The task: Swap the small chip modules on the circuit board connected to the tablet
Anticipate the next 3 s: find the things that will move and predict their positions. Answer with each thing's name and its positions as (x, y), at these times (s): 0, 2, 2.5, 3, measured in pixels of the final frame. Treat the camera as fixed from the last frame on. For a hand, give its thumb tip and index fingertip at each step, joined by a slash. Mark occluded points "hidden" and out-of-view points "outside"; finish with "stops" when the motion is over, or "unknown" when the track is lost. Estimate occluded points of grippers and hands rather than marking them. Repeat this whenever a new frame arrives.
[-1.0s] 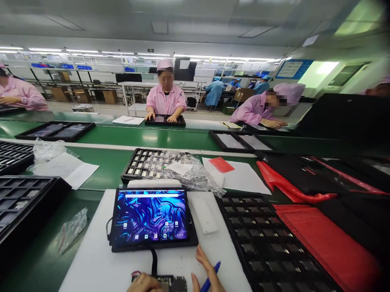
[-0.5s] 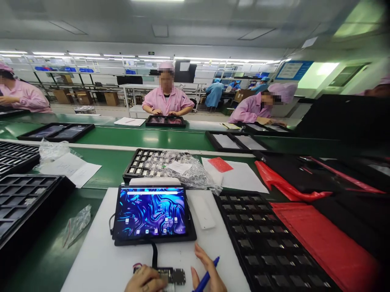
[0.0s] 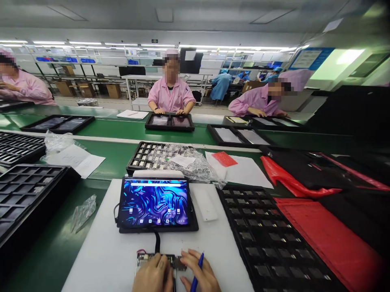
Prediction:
blue pen: (197, 273) (215, 278) (248, 284) outside
small chip module: (180, 263) hidden (189, 287) (186, 282)
right hand: (186, 271)/(181, 263) (203, 259)/(206, 260) (239, 270)/(230, 261) (190, 264)/(200, 284)

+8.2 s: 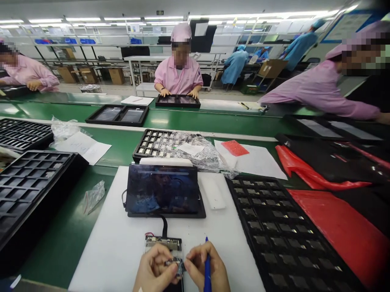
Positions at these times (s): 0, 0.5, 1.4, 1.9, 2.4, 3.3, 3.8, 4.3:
small chip module: (176, 264) (175, 264) (181, 286) hidden hidden (185, 248) stops
right hand: (187, 258)/(200, 264) (184, 260)/(196, 263) (193, 279)/(189, 273) unknown

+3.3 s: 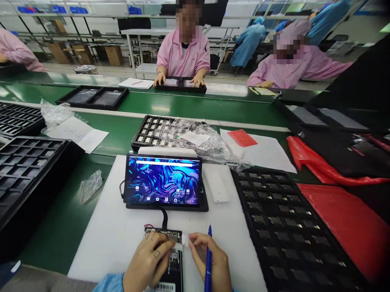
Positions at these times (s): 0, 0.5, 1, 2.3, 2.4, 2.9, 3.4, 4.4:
blue pen: (208, 260) (208, 258) (207, 258) (212, 252) (211, 252) (211, 251) (210, 251) (199, 253)
left hand: (166, 248)/(176, 244) (166, 248)/(178, 240) (170, 249)/(180, 242) (166, 246)/(177, 239) (166, 246)/(177, 240) (161, 243)/(171, 243) (162, 242)/(171, 242) (169, 240)/(174, 248)
right hand: (192, 243)/(193, 249) (191, 242)/(193, 248) (191, 241)/(191, 245) (202, 238)/(202, 230) (202, 239)/(203, 237) (202, 238)/(200, 229) (199, 239)/(195, 232) (191, 242)/(187, 233)

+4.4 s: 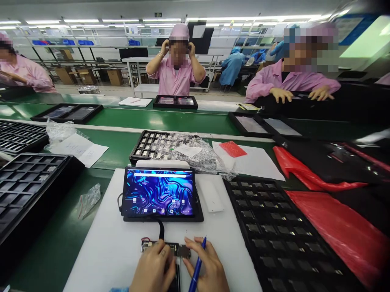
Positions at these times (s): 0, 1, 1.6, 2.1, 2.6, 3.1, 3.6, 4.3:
blue pen: (197, 267) (209, 270) (211, 274) (214, 277) (252, 290) (222, 290) (235, 289) outside
small chip module: (185, 252) (187, 261) (181, 271) (176, 280) (183, 272) (189, 265) (191, 268) (190, 269)
left hand: (167, 254)/(171, 263) (172, 262)/(181, 252) unknown
right hand: (189, 256)/(185, 246) (189, 267)/(189, 260) unknown

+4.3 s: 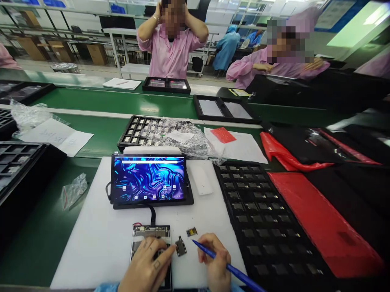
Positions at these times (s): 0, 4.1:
blue pen: (227, 265) (230, 185)
right hand: (224, 249)/(198, 246) (225, 177)/(225, 173)

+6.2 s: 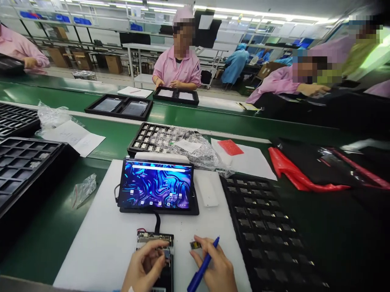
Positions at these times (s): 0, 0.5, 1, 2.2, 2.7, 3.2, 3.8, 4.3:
blue pen: (204, 265) (210, 262) (195, 269) (196, 271) (198, 270) (196, 270) (199, 268) (188, 264)
small chip module: (166, 254) (162, 256) (167, 262) (169, 270) (166, 265) (170, 274) (176, 263) (178, 243)
black and yellow memory card: (195, 245) (198, 246) (178, 267) hidden (176, 267) hidden hidden hidden
left hand: (166, 255)/(167, 245) (161, 256)/(160, 243) (164, 260)/(166, 254) unknown
right hand: (194, 248)/(194, 239) (196, 246)/(205, 253) (174, 275)/(183, 265) (171, 281)/(174, 264) (177, 269)/(185, 265) (176, 274)/(190, 274) (181, 264)/(188, 265) (185, 246)/(186, 251)

